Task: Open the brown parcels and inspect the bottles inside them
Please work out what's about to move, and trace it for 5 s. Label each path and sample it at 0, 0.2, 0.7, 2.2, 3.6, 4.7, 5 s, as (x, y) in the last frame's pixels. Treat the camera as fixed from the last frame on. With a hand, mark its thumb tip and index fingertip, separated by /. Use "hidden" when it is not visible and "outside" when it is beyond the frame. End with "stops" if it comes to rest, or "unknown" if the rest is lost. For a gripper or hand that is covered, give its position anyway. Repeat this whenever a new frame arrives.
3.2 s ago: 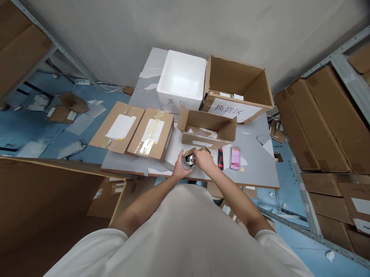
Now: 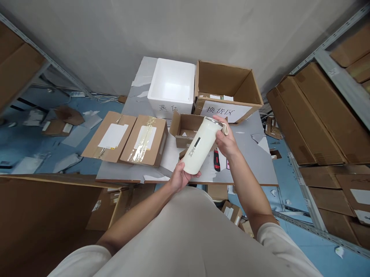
cream bottle with metal lid: (201, 146) (204, 146) (204, 145) (197, 151) (183, 161) hidden hidden
green and pink bottle carton: (182, 155) (182, 155) (182, 155) (181, 162) (182, 163) (183, 163) (185, 161)
left hand: (184, 162)/(195, 156) (188, 162)/(199, 158) (189, 164)/(194, 157) (191, 174)/(176, 150) (184, 170)/(183, 155) (187, 170)/(185, 155) (183, 171)/(183, 156)
right hand: (212, 131)/(213, 116) (219, 128)/(213, 118) (225, 122)/(215, 119) (209, 150)/(211, 136) (192, 165)/(186, 154) (184, 175)/(178, 159) (187, 169)/(178, 159)

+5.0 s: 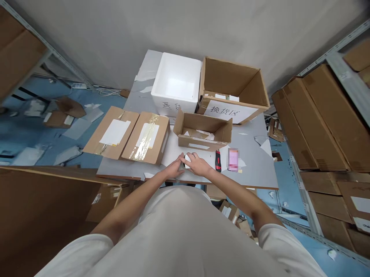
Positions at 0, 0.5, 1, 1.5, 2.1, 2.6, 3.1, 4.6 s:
green and pink bottle carton: (187, 161) (266, 119) (250, 95) hidden hidden hidden hidden hidden
brown parcel with packing paper: (203, 132) (203, 132) (203, 132) (202, 128) (198, 134) (193, 146) (194, 152) hidden
left hand: (184, 171)/(185, 155) (172, 136)/(171, 127) (174, 130)/(171, 123) (175, 130)/(170, 124) (186, 149)/(181, 141) (179, 156)/(175, 150) (177, 159)/(177, 151) (197, 165)/(195, 157)
right hand: (188, 169)/(180, 159) (285, 126)/(305, 92) (254, 89)/(267, 81) (236, 100)/(240, 104) (220, 151)/(223, 140) (205, 168)/(210, 159) (208, 170)/(213, 163) unknown

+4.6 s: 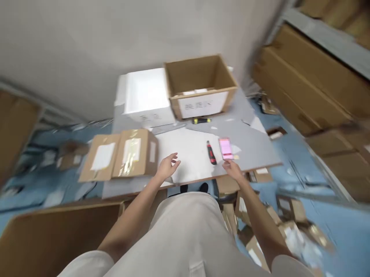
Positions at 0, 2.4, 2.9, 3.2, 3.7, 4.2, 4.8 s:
taped brown parcel with white labels: (135, 153) (179, 150) (177, 155) (177, 154) (177, 155) (175, 153) (178, 151)
left hand: (180, 163)/(178, 156) (160, 169)/(160, 161) (153, 162)/(155, 160) (154, 159)/(158, 159) (159, 174)/(160, 167) (150, 160)/(155, 161) (152, 164)/(155, 159)

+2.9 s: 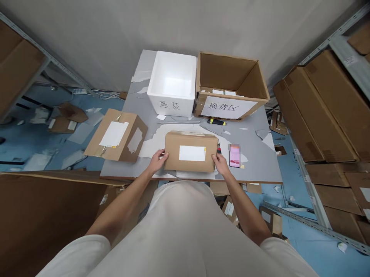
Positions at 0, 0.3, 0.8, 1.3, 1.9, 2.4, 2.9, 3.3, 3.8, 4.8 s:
taped brown parcel with white labels: (191, 152) (190, 150) (189, 151) (191, 150) (192, 148) (192, 152) (191, 151) (191, 148) (190, 143) (188, 142)
red and black utility knife: (219, 150) (219, 150) (219, 150) (219, 150) (219, 150) (219, 150) (219, 150) (219, 150) (219, 150) (229, 132)
left hand: (168, 154)/(169, 151) (169, 150)/(170, 151) (170, 166)/(171, 159) (167, 150)/(169, 152) (166, 154)/(168, 150) (168, 149)/(171, 149) (167, 155)/(168, 151) (171, 165)/(170, 161) (171, 150)/(168, 146) (178, 159)/(179, 149)
right hand: (212, 155)/(210, 156) (209, 150)/(207, 156) (208, 170)/(208, 160) (216, 151)/(214, 156) (216, 157)/(215, 152) (214, 153)/(211, 157) (216, 158)/(213, 154) (208, 168)/(207, 162) (212, 148)/(210, 153) (225, 140)/(229, 132)

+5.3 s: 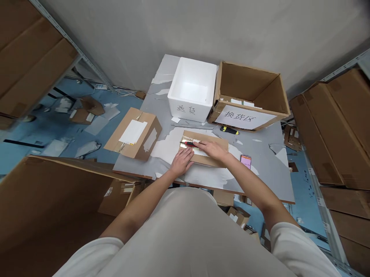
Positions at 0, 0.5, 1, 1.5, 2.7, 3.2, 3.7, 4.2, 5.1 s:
red and black utility knife: (194, 144) (197, 143) (211, 146) (243, 155) (249, 161) (248, 169) (263, 177) (244, 157) (235, 169)
left hand: (193, 162)/(195, 153) (193, 162)/(195, 153) (193, 162)/(195, 153) (193, 162)/(196, 153) (198, 164)/(197, 137) (198, 164)/(197, 137) (198, 160)/(197, 136) (185, 135)/(185, 136) (192, 137)/(189, 129)
right hand: (204, 149)/(192, 144) (208, 148)/(195, 144) (222, 149)/(207, 147) (257, 160)/(237, 156) (242, 169)/(240, 162) (242, 178)/(238, 171) (257, 186)/(256, 178) (235, 158)/(235, 158) (227, 172)/(226, 169)

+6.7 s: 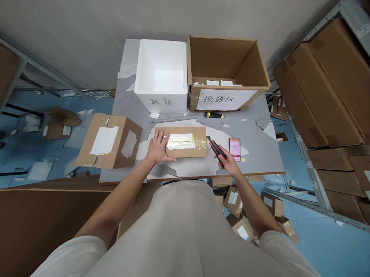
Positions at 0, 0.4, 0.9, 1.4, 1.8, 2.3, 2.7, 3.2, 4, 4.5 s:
red and black utility knife: (217, 149) (216, 149) (218, 153) (220, 162) (227, 168) (211, 150) (214, 140) (215, 153) (216, 141) (214, 140)
left hand: (176, 162)/(170, 134) (177, 162)/(170, 134) (177, 160)/(169, 134) (177, 162)/(170, 134) (177, 160)/(169, 134) (162, 160)/(161, 152) (160, 143)/(161, 148) (162, 162)/(163, 155) (164, 149)/(160, 142) (162, 144)/(161, 143)
right hand: (219, 155)/(220, 145) (218, 154)/(219, 145) (221, 158)/(219, 147) (221, 169)/(219, 158) (226, 173)/(226, 163) (211, 152)/(211, 150) (213, 144)/(213, 142) (213, 154)/(214, 152) (215, 143)/(216, 142) (213, 141)/(213, 140)

